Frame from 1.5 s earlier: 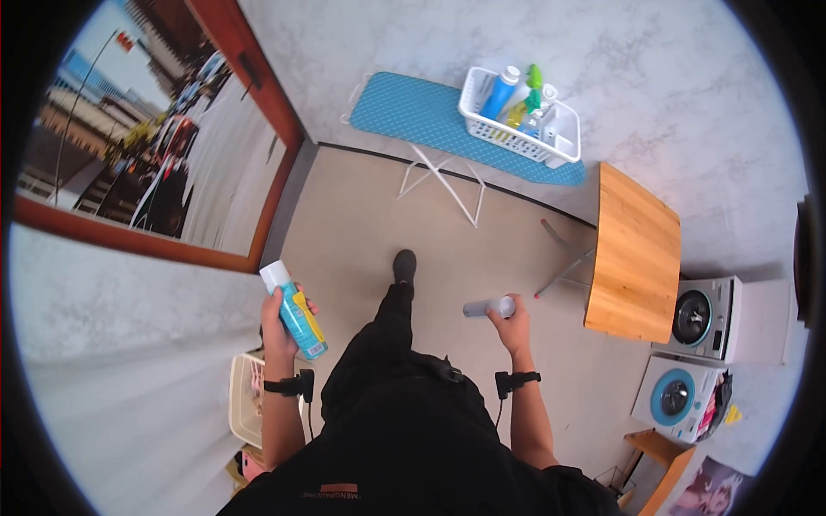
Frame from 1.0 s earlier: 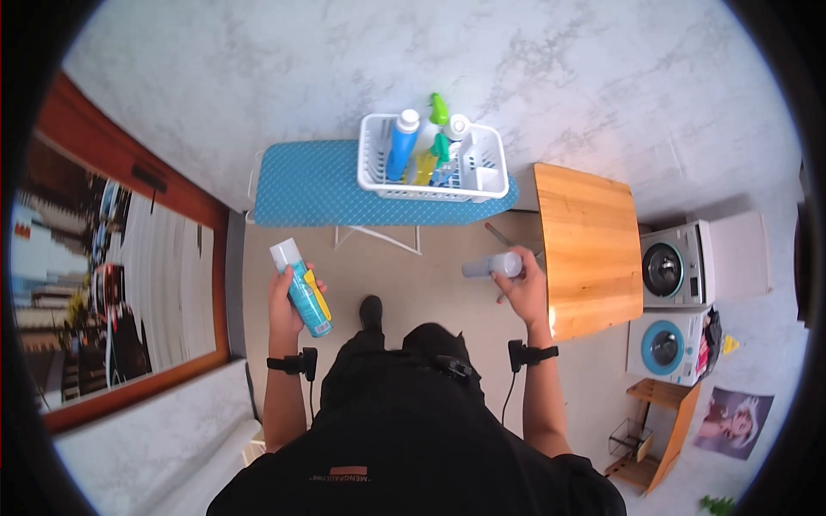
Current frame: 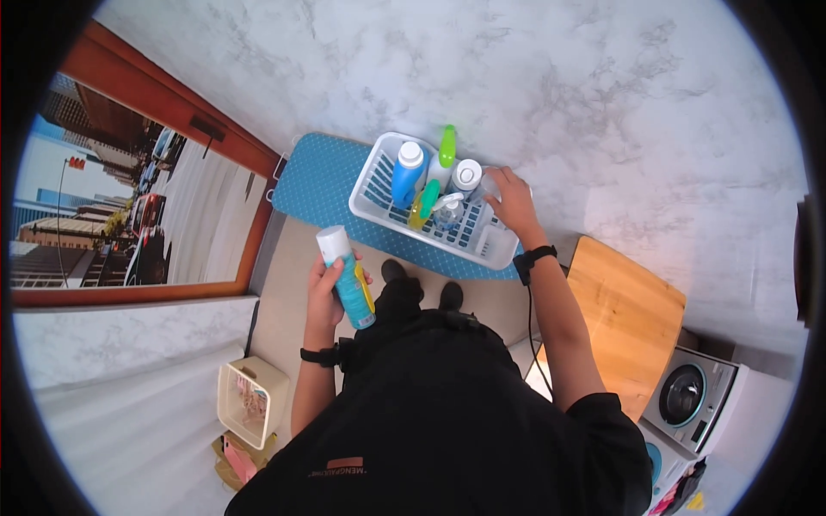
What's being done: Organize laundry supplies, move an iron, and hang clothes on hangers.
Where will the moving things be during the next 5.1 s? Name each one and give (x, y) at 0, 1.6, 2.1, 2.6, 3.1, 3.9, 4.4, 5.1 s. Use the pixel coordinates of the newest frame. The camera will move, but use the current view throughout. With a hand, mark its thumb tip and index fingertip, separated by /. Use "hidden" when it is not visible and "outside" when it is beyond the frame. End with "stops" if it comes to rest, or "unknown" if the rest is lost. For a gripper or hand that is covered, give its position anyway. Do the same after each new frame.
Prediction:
teal and yellow spray can with white cap: (348, 277) (469, 181) stops
translucent grey plastic bottle: (489, 186) (468, 184) stops
left hand: (338, 257)/(346, 238) (377, 216)/(380, 206) (359, 232)/(360, 224) (295, 362)/(295, 351) (303, 431)/(300, 424) (258, 420)/(256, 415) (238, 411)/(237, 406) (259, 389)/(263, 386)
right hand: (488, 197)/(487, 169) (468, 195)/(472, 170) (490, 188)/(494, 169) (421, 266)/(418, 264) (379, 283)/(376, 285) (276, 294)/(278, 295) (240, 285)/(242, 287) (208, 272)/(212, 271)

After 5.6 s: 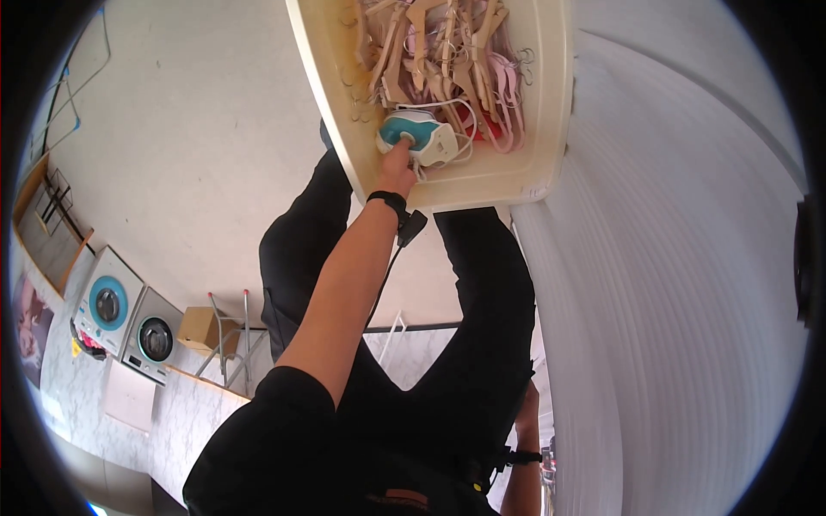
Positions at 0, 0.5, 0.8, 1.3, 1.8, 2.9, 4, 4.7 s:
white and teal steam iron: (417, 137) (321, 254) (211, 451) outside outside (283, 467) (273, 456) (255, 438)
left hand: (409, 135)/(408, 133) (355, 218)/(365, 211) (240, 336)/(271, 313) (205, 464)/(190, 447) (282, 510)/(263, 507) (279, 438)/(276, 433) (270, 426)/(268, 418) (251, 419)/(247, 414)
right hand: (513, 380)/(511, 371) (512, 371)/(511, 363) (482, 360)/(479, 340) (184, 506)/(137, 447) (197, 382)/(185, 380) (251, 455)/(247, 447) (276, 427)/(270, 421) (254, 415)/(244, 408)

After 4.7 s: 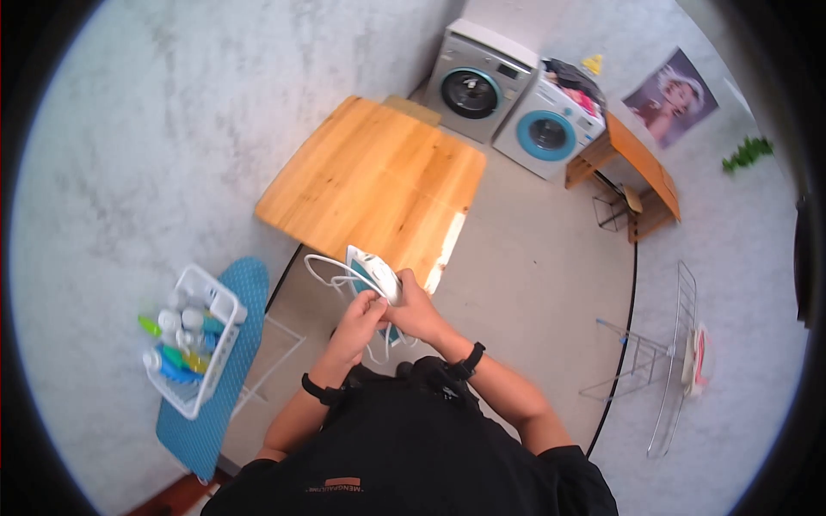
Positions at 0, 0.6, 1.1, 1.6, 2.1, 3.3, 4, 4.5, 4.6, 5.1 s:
white and teal steam iron: (377, 286) (518, 276) (562, 250) (563, 164) (543, 105) (519, 30) (504, 44) stops
left hand: (385, 297)/(392, 298) (508, 293)/(503, 292) (559, 268)/(554, 266) (565, 178)/(563, 181) (539, 125)/(531, 121) (513, 36)/(510, 38) (499, 47)/(492, 49) (490, 36)/(485, 35) (486, 37)/(479, 36) (504, 19)/(501, 16)
right hand: (378, 302)/(394, 282) (497, 290)/(507, 281) (548, 267)/(551, 261) (551, 185)/(556, 179) (535, 128)/(532, 118) (571, 101)/(568, 100) (570, 109)/(568, 109) (569, 114)/(567, 115) (568, 116)/(567, 117) (575, 130)/(574, 131)

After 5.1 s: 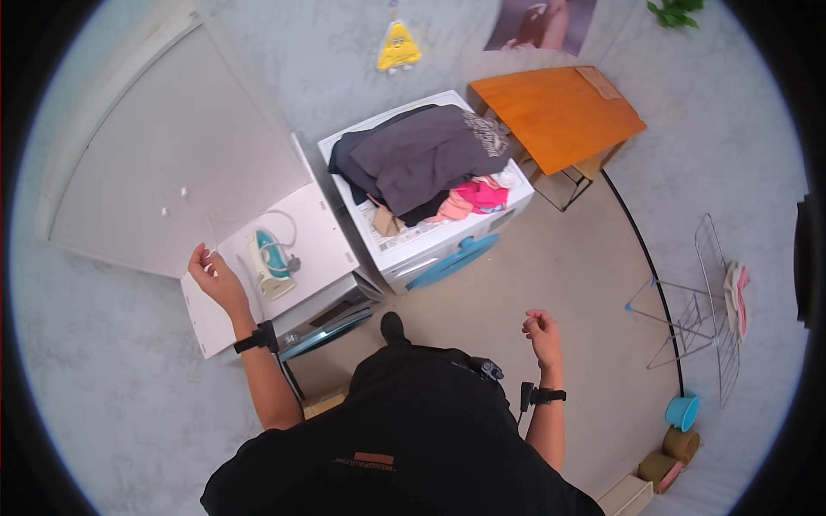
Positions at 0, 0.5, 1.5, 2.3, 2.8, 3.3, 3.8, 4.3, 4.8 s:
left hand: (217, 251)/(207, 245) (504, 314)/(508, 314) (597, 316)/(595, 317) (642, 360)/(640, 362) (656, 374)/(654, 375) (672, 402)/(669, 403) (662, 421)/(659, 422) (658, 430)/(656, 431) (648, 437)/(647, 439)
right hand: (531, 321)/(527, 316) (546, 400)/(546, 394) (534, 416)/(534, 414) (540, 433)/(538, 430) (554, 451)/(550, 449) (575, 455)/(572, 452) (580, 487)/(578, 484) (602, 493)/(600, 491) (614, 478)/(612, 476)

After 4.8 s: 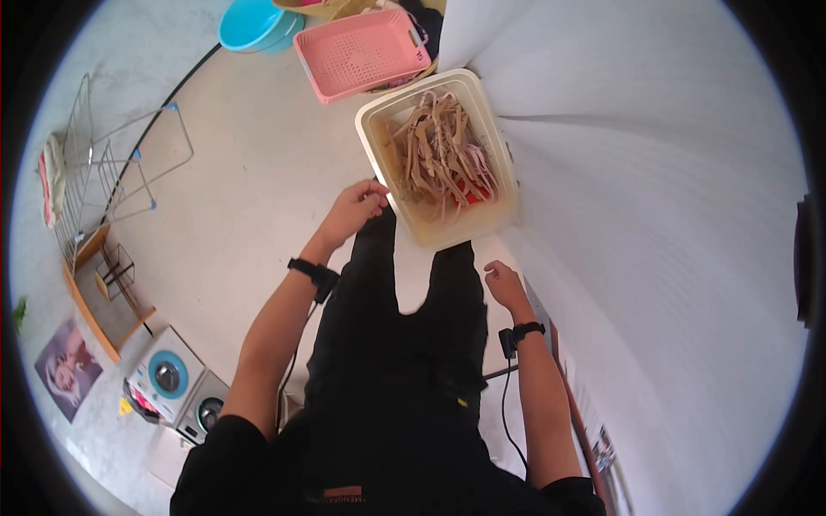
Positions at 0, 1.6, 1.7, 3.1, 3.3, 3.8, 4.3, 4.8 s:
bunch of wooden hangers: (441, 155) (442, 188) (443, 188) (404, 163) (403, 162) (416, 165) (431, 169) (409, 164)
left hand: (377, 196)/(389, 194) (441, 187)/(443, 170) (440, 189)/(443, 172) (417, 178)/(418, 170) (416, 179)/(417, 172) (426, 180)/(428, 170) (434, 186)/(435, 170) (422, 184)/(422, 172)
right hand: (489, 274)/(487, 267) (443, 214)/(445, 204) (442, 216)/(443, 205) (460, 180)/(464, 177) (461, 175)/(465, 166) (471, 193)/(473, 182) (441, 197)/(439, 173) (468, 185)/(465, 179)

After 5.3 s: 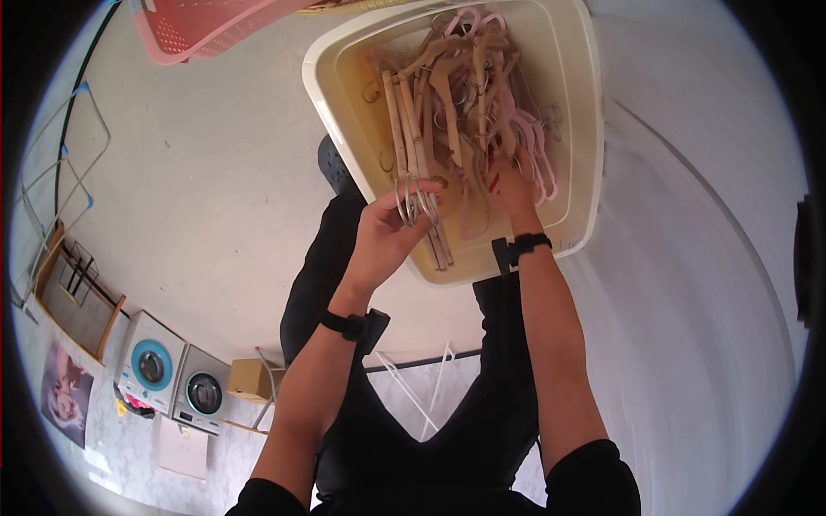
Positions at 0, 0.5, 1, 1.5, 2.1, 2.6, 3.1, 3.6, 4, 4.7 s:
bunch of wooden hangers: (414, 178) (446, 185) (420, 188) (415, 184) (432, 196) (462, 213) (450, 224) (447, 214) (399, 220) (364, 208)
left hand: (435, 215)/(440, 187) (459, 222)/(466, 193) (440, 222)/(440, 186) (429, 221)/(429, 189) (445, 223)/(444, 193) (465, 250)/(470, 214) (458, 242)/(451, 191) (412, 220)/(439, 191) (369, 201)/(427, 175) (322, 196)/(393, 171)
right hand: (502, 154)/(508, 146) (483, 213)/(489, 174) (467, 209)/(458, 171) (470, 170)/(476, 149) (495, 240)/(493, 215) (474, 256)/(496, 203) (443, 275)/(462, 212) (437, 275)/(464, 207) (423, 283)/(433, 210) (466, 173)/(464, 153)

